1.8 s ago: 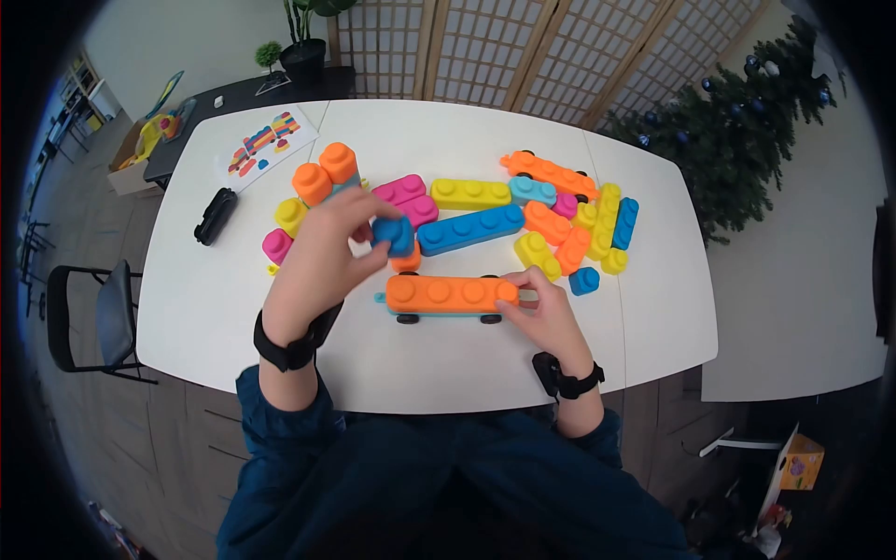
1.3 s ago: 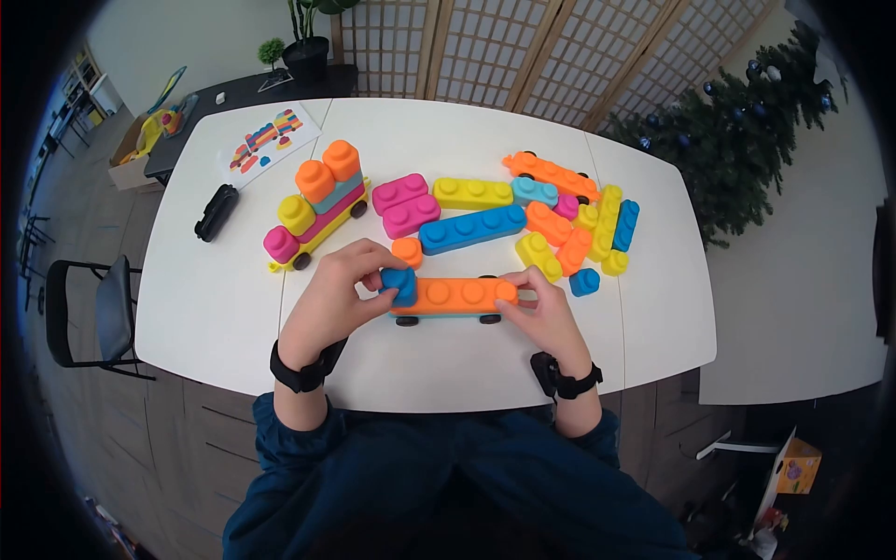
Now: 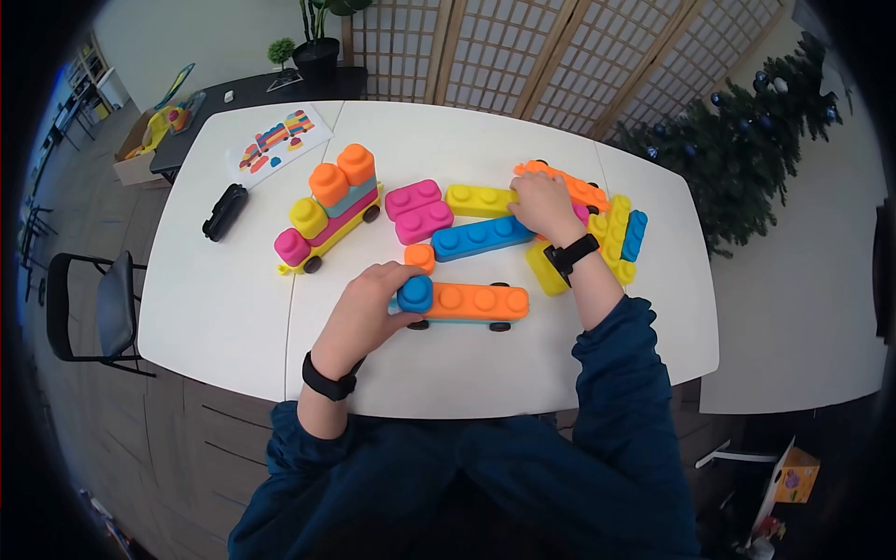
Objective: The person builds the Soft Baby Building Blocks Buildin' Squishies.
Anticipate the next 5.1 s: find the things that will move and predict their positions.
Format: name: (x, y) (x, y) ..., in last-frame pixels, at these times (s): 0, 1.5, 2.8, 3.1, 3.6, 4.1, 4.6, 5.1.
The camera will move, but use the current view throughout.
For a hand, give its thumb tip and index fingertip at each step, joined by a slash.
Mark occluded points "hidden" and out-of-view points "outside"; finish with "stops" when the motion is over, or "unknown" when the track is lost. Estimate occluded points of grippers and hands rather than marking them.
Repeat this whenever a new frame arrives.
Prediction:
small blue one-stud block: (414, 293) (428, 290) (442, 302) stops
yellow three-stud block: (482, 200) (488, 292) (493, 295) stops
pink two-stud block: (424, 221) (424, 221) (426, 219) (432, 212) (439, 277) (437, 279) stops
left hand: (416, 316)/(425, 272) (422, 310)/(427, 266) (410, 228)/(402, 209) (413, 217)/(412, 192) (411, 286)/(417, 255) (410, 290)/(416, 259) (417, 293)/(422, 266) (416, 227)/(414, 205)
right hand: (512, 202)/(518, 192) (510, 302)/(504, 272) (519, 306)/(521, 275) stops

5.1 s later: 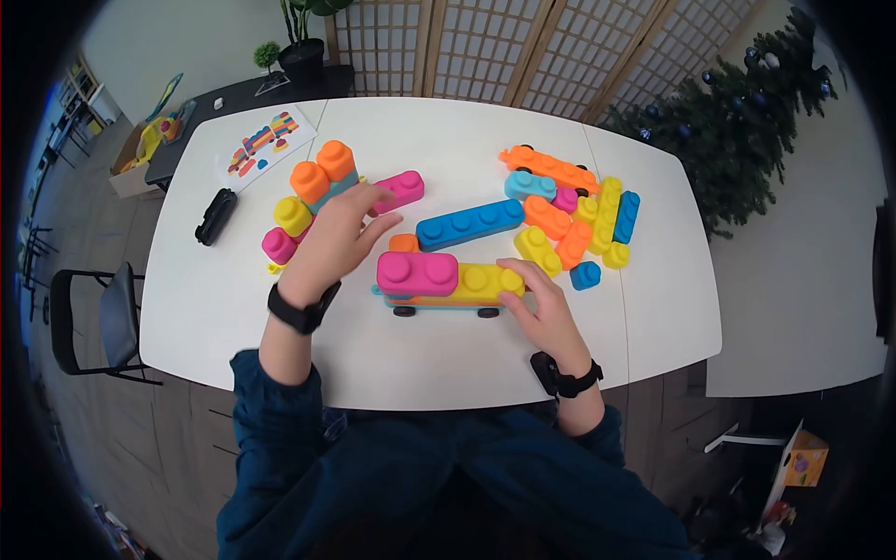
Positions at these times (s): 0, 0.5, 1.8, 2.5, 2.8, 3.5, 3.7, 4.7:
yellow three-stud block: (479, 283) (477, 282) (460, 297) (454, 299) stops
pink two-stud block: (399, 189) (404, 194) (491, 273) (484, 274) (484, 276) (483, 271) (483, 271) (483, 290)
long blue four-stud block: (470, 224) (470, 224) (470, 224) (470, 224) (470, 224) (471, 220) (475, 205) (448, 258)
left hand: (395, 218)/(393, 196) (386, 195)/(382, 184) (406, 296)/(403, 252) unknown
right hand: (500, 293)/(503, 260) (498, 292)/(500, 260) (509, 288)/(513, 250) (498, 292)/(497, 257) (500, 290)/(499, 254) (511, 213)/(515, 195) (511, 198)/(522, 180) (507, 251)/(514, 234)

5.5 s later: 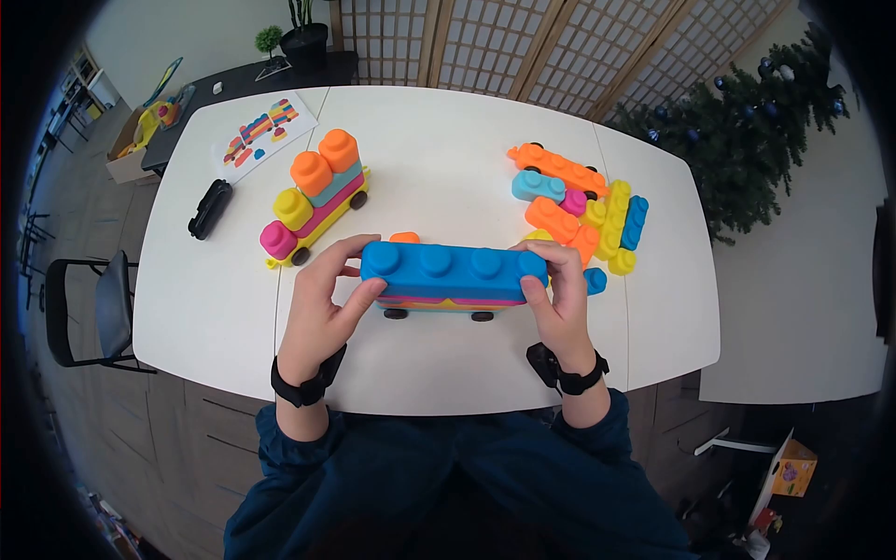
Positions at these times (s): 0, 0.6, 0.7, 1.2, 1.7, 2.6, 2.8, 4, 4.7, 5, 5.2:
teal wheeled base with long orange block: (441, 309) (444, 313) (445, 314) (458, 317) hidden hidden (457, 322) (461, 194) (452, 188) stops
small blue one-stud block: hidden hidden hidden hidden hidden hidden hidden (421, 167) (407, 164) stops
yellow three-stud block: (448, 304) (455, 310) (457, 314) (475, 323) hidden hidden (474, 336) (479, 181) (469, 175) stops
pink two-stud block: (414, 300) (418, 302) (418, 302) (429, 305) hidden hidden (431, 307) (433, 153) (426, 154) stops
pink two-stud block: (484, 302) (488, 303) (488, 305) (501, 305) hidden hidden (505, 312) (508, 167) (495, 164) stops
long blue four-stud block: (454, 270) (456, 272) (457, 272) (469, 274) hidden hidden (476, 275) (475, 129) (466, 130) stops
small orange one-stud block: (405, 238) (405, 238) (405, 238) (405, 238) (416, 238) (399, 266) (406, 264) (420, 99) (413, 105) stops
yellow wagon with stacked blocks: (318, 204) (318, 204) (318, 204) (318, 204) (318, 204) (318, 204) (318, 204) (318, 204) (318, 204) (334, 194) (338, 197)
left hand: (384, 277)/(374, 237) (388, 286)/(378, 246) (389, 285)/(379, 246) (392, 240)/(402, 224) (430, 259)/(442, 243) (389, 290)/(409, 234) (399, 284)/(423, 234) (408, 158)/(397, 131) (324, 154)/(319, 117) (338, 166)/(331, 133) (344, 168)/(339, 135)

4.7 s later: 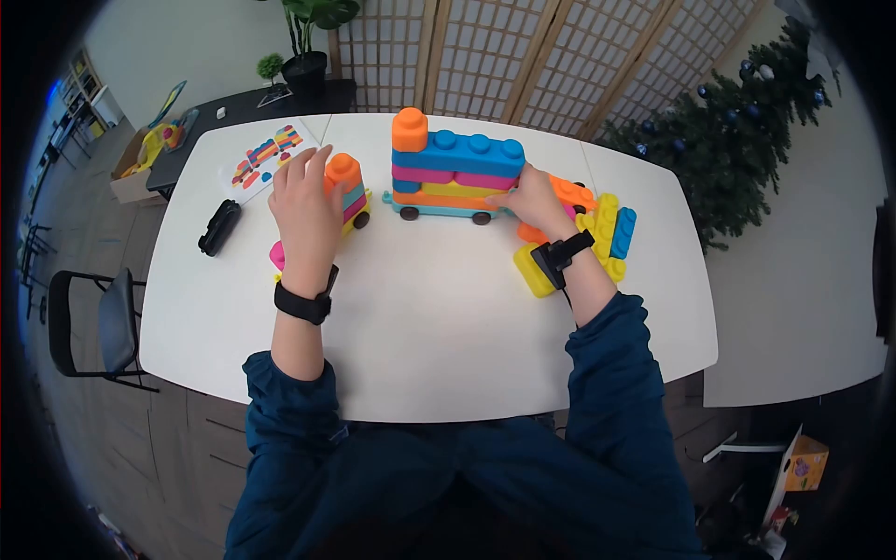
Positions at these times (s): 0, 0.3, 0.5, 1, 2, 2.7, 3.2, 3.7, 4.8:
orange wheeled base: (571, 192) (571, 192) (571, 192) (546, 182) (528, 214) (454, 297) (463, 300) (462, 301) (452, 316)
blue three-stud block: (623, 232) (623, 232) (623, 232) (623, 232) (623, 232) (623, 232) (625, 233) (638, 226) (449, 306)
left hand: (330, 175)/(326, 142) (343, 188)/(336, 157) (348, 189)/(343, 158) (378, 222)/(366, 189) (382, 274)/(369, 235) (415, 314)/(420, 270) (417, 321)/(420, 279) (413, 322)/(420, 272) (412, 303)/(416, 275)
right hand: (488, 198)/(500, 162) (488, 198)/(501, 164) (486, 197)/(500, 160) (555, 187)/(560, 168) (555, 248)/(555, 201) (478, 311)/(477, 276) (614, 234)/(628, 233) (630, 233)/(644, 237) (489, 303)/(481, 280)

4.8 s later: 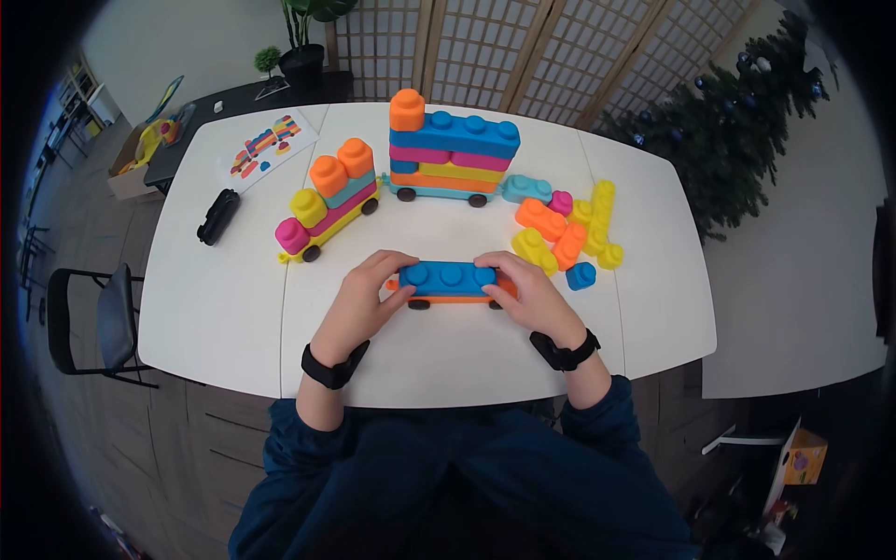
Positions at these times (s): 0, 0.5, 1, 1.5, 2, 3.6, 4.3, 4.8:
small yellow one-stud block: (610, 256) (610, 256) (610, 256) (611, 255) (536, 265) (495, 278) stops
orange two-stud block: (570, 245) (570, 245) (570, 245) (570, 245) (570, 245) hidden (569, 246) (524, 225)
right hand: (487, 287)/(479, 263) (478, 286)/(473, 262) (542, 247)/(552, 230) (611, 249)/(620, 243) (538, 264)/(550, 245) (487, 284)/(505, 266) (561, 248)/(580, 247) (540, 242)/(548, 223)

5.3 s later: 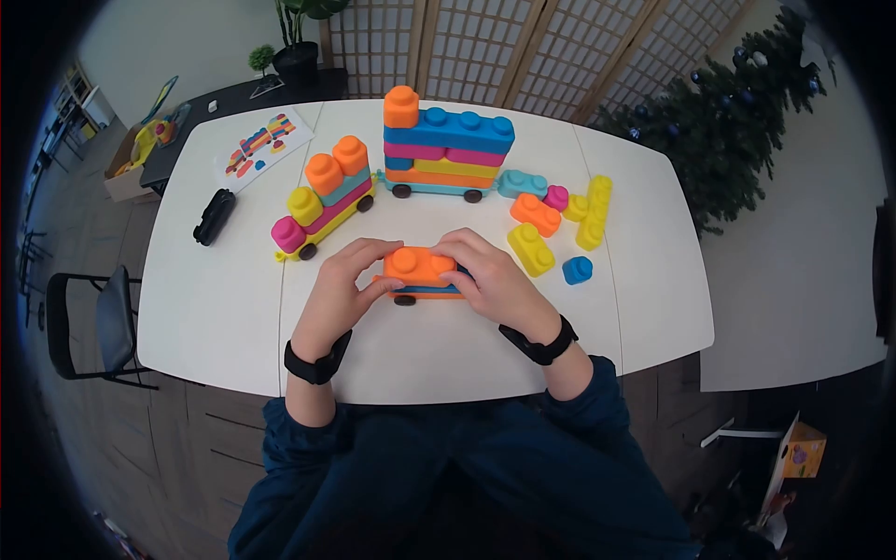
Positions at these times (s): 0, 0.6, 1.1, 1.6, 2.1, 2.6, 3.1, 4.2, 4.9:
blue three-stud block: (431, 290) (469, 271) (464, 276) (464, 277) (446, 288) (445, 289) (443, 290) (440, 289) (428, 290)
orange two-stud block: (536, 213) (536, 213) (535, 213) (538, 202) (492, 267) (489, 269) (489, 268) (477, 267) (477, 267)
yellow two-stud block: (531, 249) (531, 249) (531, 249) (531, 249) (531, 249) (531, 249) (531, 249) (529, 245) (413, 253)
left hand: (402, 286)/(400, 240) (409, 286)/(405, 240) (412, 280)/(408, 245) (411, 279)/(409, 245) (411, 277)/(410, 244) (413, 279)/(411, 246) (410, 277)/(409, 245) (409, 280)/(398, 245) (401, 279)/(387, 222)
right hand: (449, 273)/(435, 250) (455, 269)/(450, 240) (556, 212)/(567, 205) (553, 214)/(563, 200) (504, 270)/(510, 248) (489, 279)/(494, 252) (485, 280)/(491, 251) (531, 262)/(546, 241) (439, 274)/(433, 234)

